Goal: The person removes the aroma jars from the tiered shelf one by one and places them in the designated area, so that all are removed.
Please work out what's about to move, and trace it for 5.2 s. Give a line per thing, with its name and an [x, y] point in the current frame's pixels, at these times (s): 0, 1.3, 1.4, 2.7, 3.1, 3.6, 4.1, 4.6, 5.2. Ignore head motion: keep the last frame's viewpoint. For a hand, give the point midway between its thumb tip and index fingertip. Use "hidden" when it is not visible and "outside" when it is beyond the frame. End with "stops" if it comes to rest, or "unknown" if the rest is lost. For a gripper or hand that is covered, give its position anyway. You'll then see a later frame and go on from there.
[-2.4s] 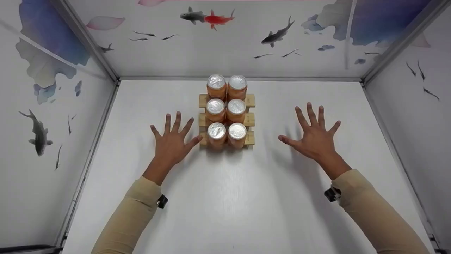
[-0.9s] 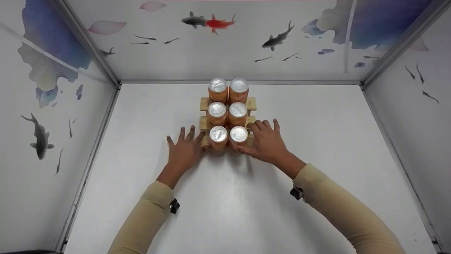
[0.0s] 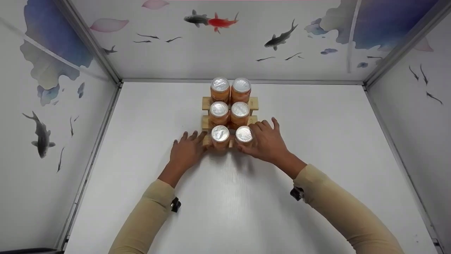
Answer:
orange jar with silver lid: [244, 138] [278, 124] stops
right hand: [247, 138] [280, 123] [280, 123] [282, 122] [279, 116] [259, 113] [244, 114] stops

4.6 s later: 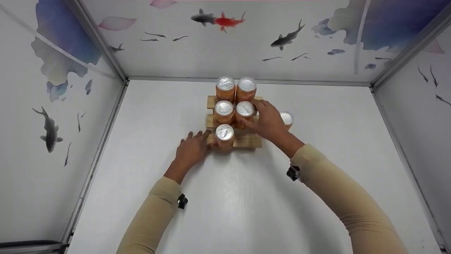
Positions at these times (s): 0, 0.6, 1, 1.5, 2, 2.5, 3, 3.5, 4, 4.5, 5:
orange jar with silver lid: [245, 114] [246, 114] [251, 113] [264, 111] [279, 110] [293, 107] [305, 106] [310, 110] [304, 120] [300, 123] [301, 123]
right hand: [248, 112] [248, 112] [254, 112] [268, 110] [284, 109] [296, 106] [308, 104] [313, 108] [308, 119] [305, 122] [304, 123]

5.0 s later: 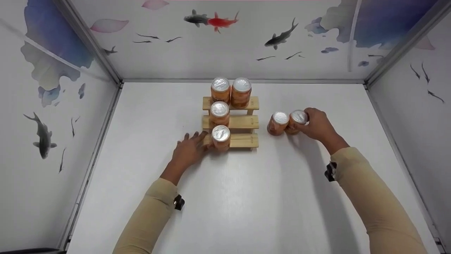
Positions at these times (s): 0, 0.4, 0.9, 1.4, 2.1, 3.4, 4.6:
right hand: [300, 121] [300, 122] [299, 123] [299, 123] [300, 123] [300, 121] [243, 124]

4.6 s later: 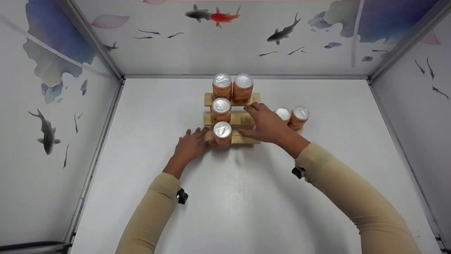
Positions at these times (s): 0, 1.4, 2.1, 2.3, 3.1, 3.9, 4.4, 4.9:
orange jar with silver lid: [223, 134] [222, 134] [232, 130] [239, 128] [273, 123] [304, 116] [319, 114] [326, 114]
right hand: [244, 121] [226, 133] [235, 130] [242, 128] [278, 121] [309, 115] [324, 112] [332, 111]

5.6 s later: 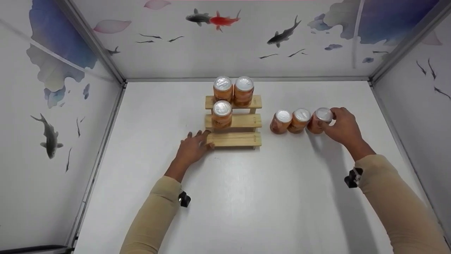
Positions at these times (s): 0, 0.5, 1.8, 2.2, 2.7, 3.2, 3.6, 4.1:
right hand: [325, 119] [322, 121] [313, 113] [285, 112] [255, 113] [234, 115] [228, 114] [225, 113]

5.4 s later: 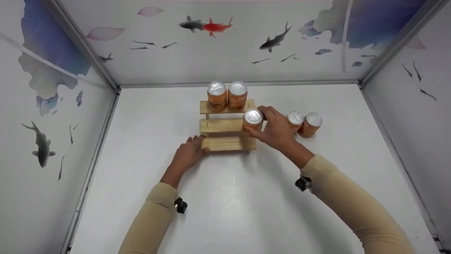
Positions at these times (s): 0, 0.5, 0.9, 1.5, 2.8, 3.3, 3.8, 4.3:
orange jar with silver lid: [252, 121] [267, 126] [272, 131] [276, 138] [276, 140] stops
right hand: [254, 121] [270, 125] [275, 129] [277, 135] [278, 138] [280, 133] [272, 121] [255, 107]

